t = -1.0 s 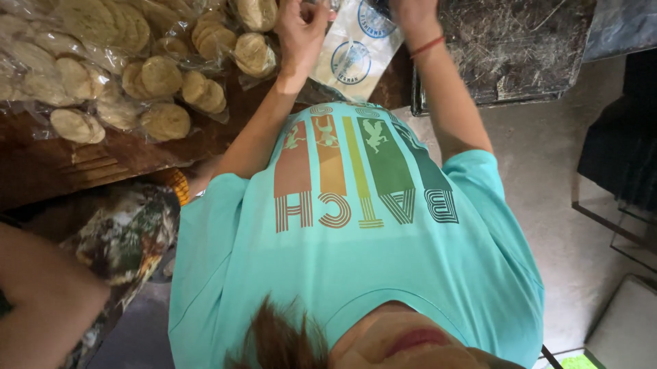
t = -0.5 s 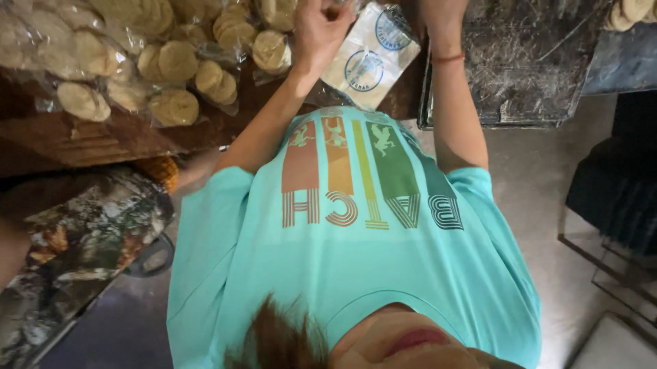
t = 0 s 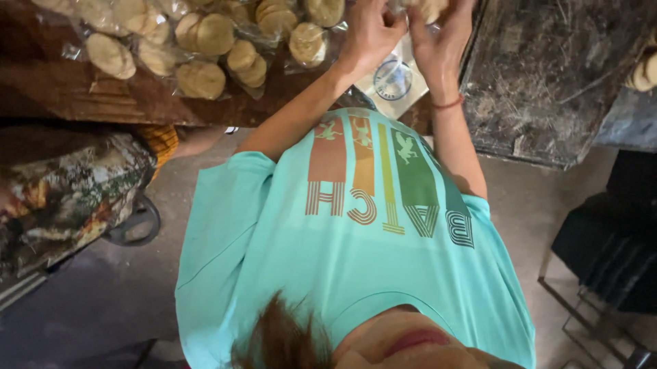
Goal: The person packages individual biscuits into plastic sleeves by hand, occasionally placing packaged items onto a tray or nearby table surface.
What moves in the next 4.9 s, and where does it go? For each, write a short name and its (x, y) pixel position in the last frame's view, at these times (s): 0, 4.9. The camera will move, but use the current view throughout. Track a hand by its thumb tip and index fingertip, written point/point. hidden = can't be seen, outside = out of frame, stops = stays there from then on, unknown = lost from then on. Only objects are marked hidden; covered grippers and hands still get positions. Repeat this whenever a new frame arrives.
dark baking tray with biscuits: (628, 113) (579, 112)
left hand: (401, 17)/(403, 1) (439, 64)/(430, 12)
right hand: (416, 11)/outside (567, 105)/(573, 108)

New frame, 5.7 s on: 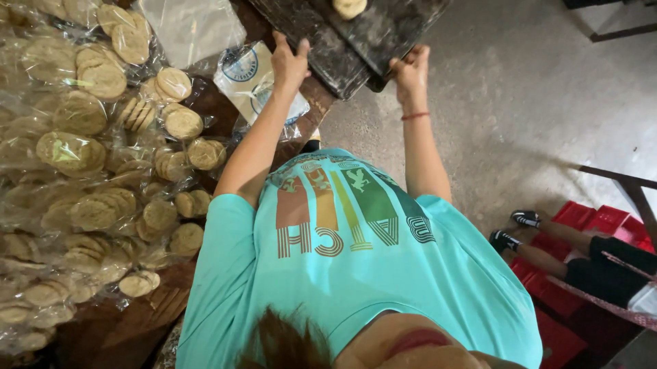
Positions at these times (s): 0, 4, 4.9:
dark baking tray with biscuits: (388, 26) (390, 66) (390, 66)
clear plastic sleeve: hidden (272, 124) (285, 104)
right hand: (392, 60)/(408, 45) (272, 91)/(274, 79) (297, 59)/(310, 61)

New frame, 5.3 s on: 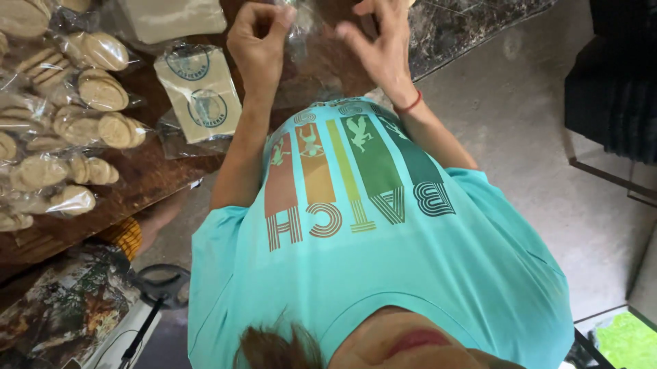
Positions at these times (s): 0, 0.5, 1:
clear plastic sleeve: (306, 36) (321, 51) (317, 51)
left hand: (296, 15)/(292, 20) (307, 35)/(298, 23) (297, 29)/(292, 10)
right hand: (338, 34)/(351, 13) (411, 4)/(417, 6) outside

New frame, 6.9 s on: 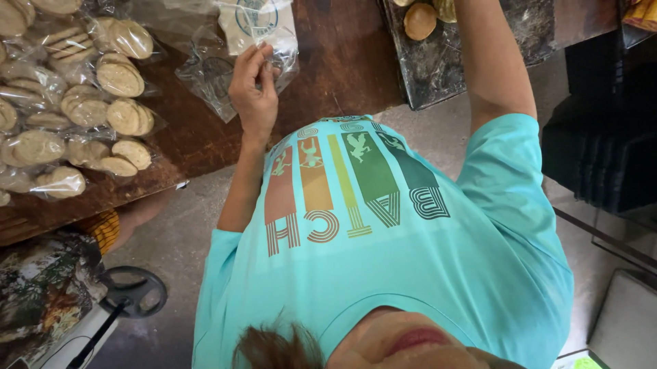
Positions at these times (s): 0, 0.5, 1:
clear plastic sleeve: (269, 49) (273, 48) (350, 8)
left hand: (268, 63)/(268, 47) (269, 62)/(268, 44) (342, 10)/(332, 10)

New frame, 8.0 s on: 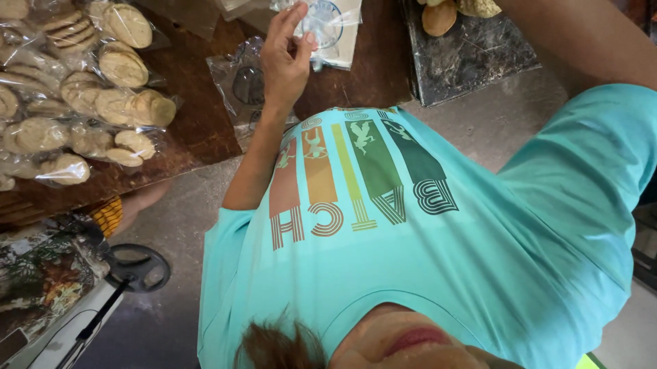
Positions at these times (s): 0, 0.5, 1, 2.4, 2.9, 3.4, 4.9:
clear plastic sleeve: (313, 23) (346, 0) (340, 2) hidden (140, 46) stops
small stack of biscuits: hidden hidden outside hidden (143, 47) stops
clear plastic sleeve: hidden hidden hidden hidden hidden (260, 2) outside
left hand: (307, 34)/(301, 4) (354, 7)/outside (339, 15)/outside unknown

